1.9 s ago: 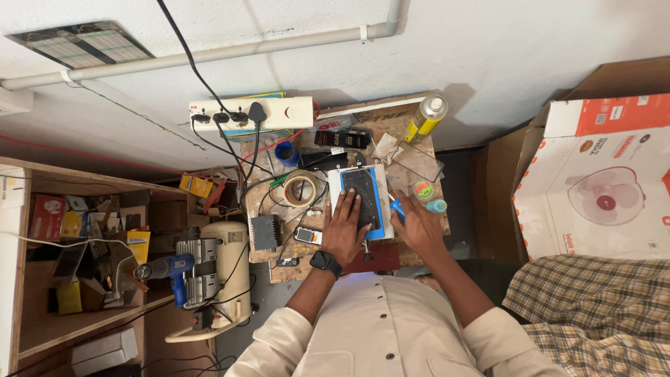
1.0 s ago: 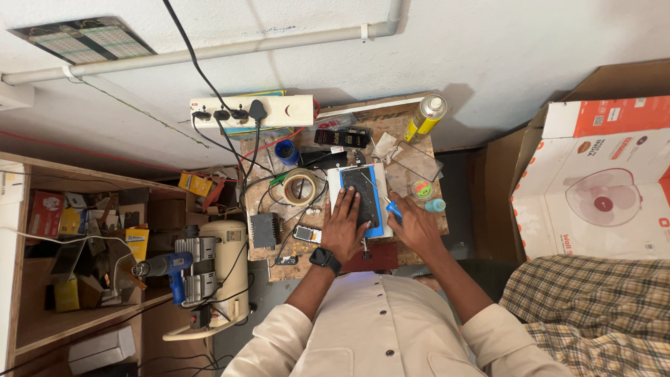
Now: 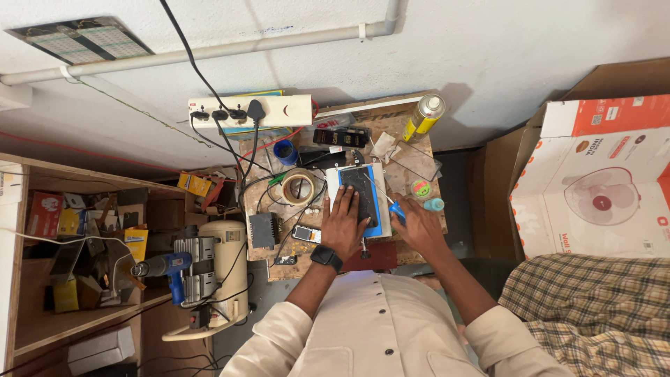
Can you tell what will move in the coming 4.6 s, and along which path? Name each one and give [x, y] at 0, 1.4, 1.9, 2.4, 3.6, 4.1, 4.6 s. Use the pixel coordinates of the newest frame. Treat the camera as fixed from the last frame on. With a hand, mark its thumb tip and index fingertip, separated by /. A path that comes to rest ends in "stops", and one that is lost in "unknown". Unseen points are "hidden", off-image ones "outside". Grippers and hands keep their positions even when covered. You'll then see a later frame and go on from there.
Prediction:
blue-handled tool with thin metal shaft: [399, 212] [397, 215] [398, 217] [399, 216] [382, 258] [372, 265] [403, 263]
left hand: [367, 220]/[356, 194] [368, 220]/[355, 193] [369, 218]/[356, 194] [369, 219]/[353, 194] [364, 218]/[370, 220] [337, 206]/[343, 209] [299, 207]/[296, 214]
right hand: [393, 215]/[397, 193] [391, 220]/[394, 196] [392, 222]/[394, 198] [394, 219]/[397, 198] [374, 234]/[367, 242] [364, 244]/[361, 256] [401, 240]/[393, 250]

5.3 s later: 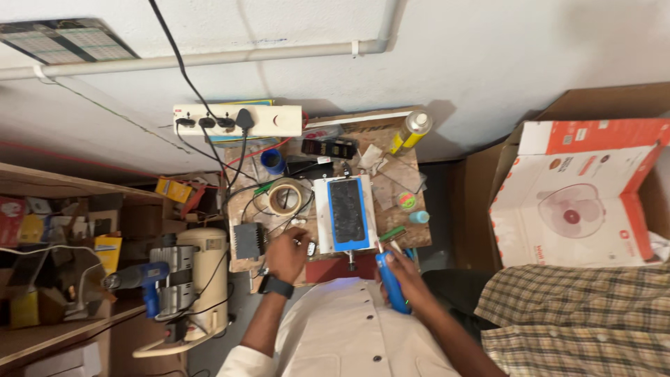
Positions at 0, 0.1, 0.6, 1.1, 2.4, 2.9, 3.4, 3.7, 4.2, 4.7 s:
blue-handled tool with thin metal shaft: [385, 269] [389, 254] [388, 230] [387, 231] [387, 232] [386, 232] [385, 234] [384, 235] [385, 238] [384, 240]
left hand: [307, 236]/[305, 232] [318, 236]/[316, 228] [351, 249]/[342, 216] stops
right hand: [389, 258]/[379, 248] [388, 246]/[385, 232] [384, 236]/[388, 213] [384, 237]/[386, 214] [384, 239]/[387, 216] [384, 239]/[385, 216] [381, 239]/[382, 216] [381, 241]/[382, 218] [381, 244]/[381, 221] [381, 246]/[382, 223]

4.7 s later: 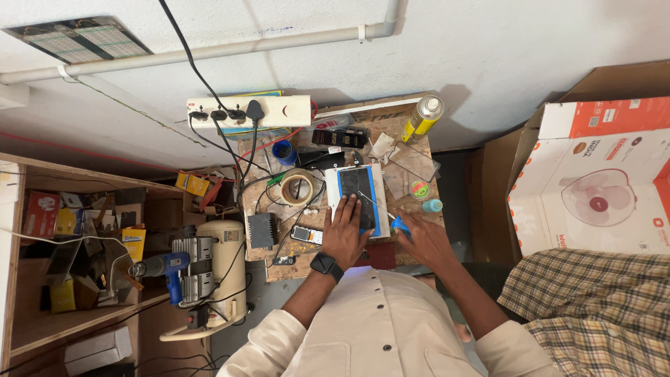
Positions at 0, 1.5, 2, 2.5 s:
blue-handled tool with thin metal shaft: [401, 225] [413, 243] [409, 266] [382, 265]
left hand: [371, 232]/[357, 201] [369, 227]/[356, 200] [350, 206]/[348, 191] [356, 206]/[362, 210]
right hand: [398, 231]/[398, 208] [409, 248]/[409, 224] [403, 242]/[397, 249] [373, 243]/[369, 258]

